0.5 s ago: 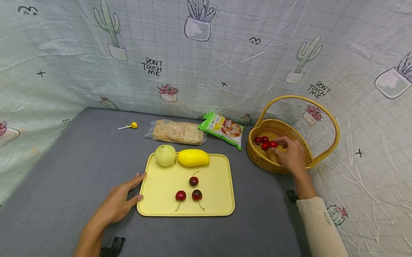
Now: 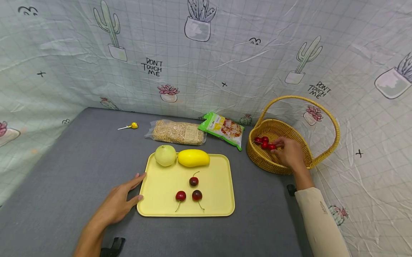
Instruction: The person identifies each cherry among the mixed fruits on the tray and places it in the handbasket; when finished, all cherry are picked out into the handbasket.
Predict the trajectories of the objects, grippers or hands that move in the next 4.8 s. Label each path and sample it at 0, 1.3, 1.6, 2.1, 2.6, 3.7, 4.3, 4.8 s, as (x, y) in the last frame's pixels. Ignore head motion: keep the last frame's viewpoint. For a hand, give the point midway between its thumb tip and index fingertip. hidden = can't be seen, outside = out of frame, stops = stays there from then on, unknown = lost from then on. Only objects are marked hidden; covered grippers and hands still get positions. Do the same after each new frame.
dark red cherry: (197, 195) (197, 195) (197, 195) (197, 195) (197, 195) (197, 195) (203, 189) (215, 173)
right hand: (272, 148) (270, 142) (262, 146) (241, 161) (218, 180) (193, 199) (198, 192) (213, 176)

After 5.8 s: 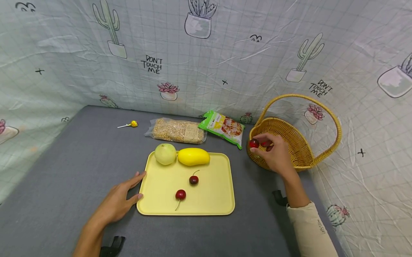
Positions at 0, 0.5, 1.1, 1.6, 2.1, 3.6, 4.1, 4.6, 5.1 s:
dark red cherry: (254, 144) (266, 139) (274, 137) (274, 140) (273, 141) stops
right hand: (252, 144) (264, 139) (273, 137) (272, 140) (272, 141) (257, 139) (232, 152) (210, 167) (195, 179)

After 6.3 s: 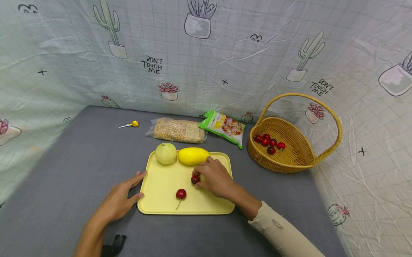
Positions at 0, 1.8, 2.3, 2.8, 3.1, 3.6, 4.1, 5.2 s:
dark red cherry: (196, 179) (256, 141) (267, 141) (267, 142) stops
right hand: (193, 183) (254, 141) (264, 141) (264, 144) (263, 145) (264, 143) (270, 132) (233, 154)

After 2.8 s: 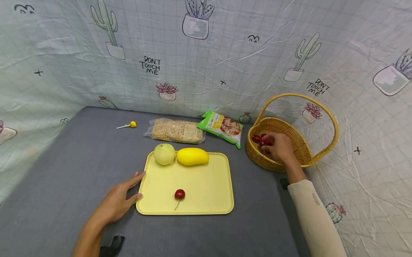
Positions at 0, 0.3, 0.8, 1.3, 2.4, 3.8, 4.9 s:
red cherry: (180, 194) (180, 194) (180, 194) (180, 194) (180, 194) (180, 194) (187, 187)
right hand: (262, 144) (261, 145) (262, 143) (268, 132) (232, 154) (177, 194) (183, 191)

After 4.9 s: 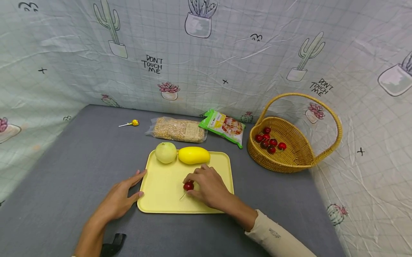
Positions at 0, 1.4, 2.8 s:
red cherry: (189, 186) (243, 144) (281, 139)
right hand: (184, 190) (239, 145) (279, 138)

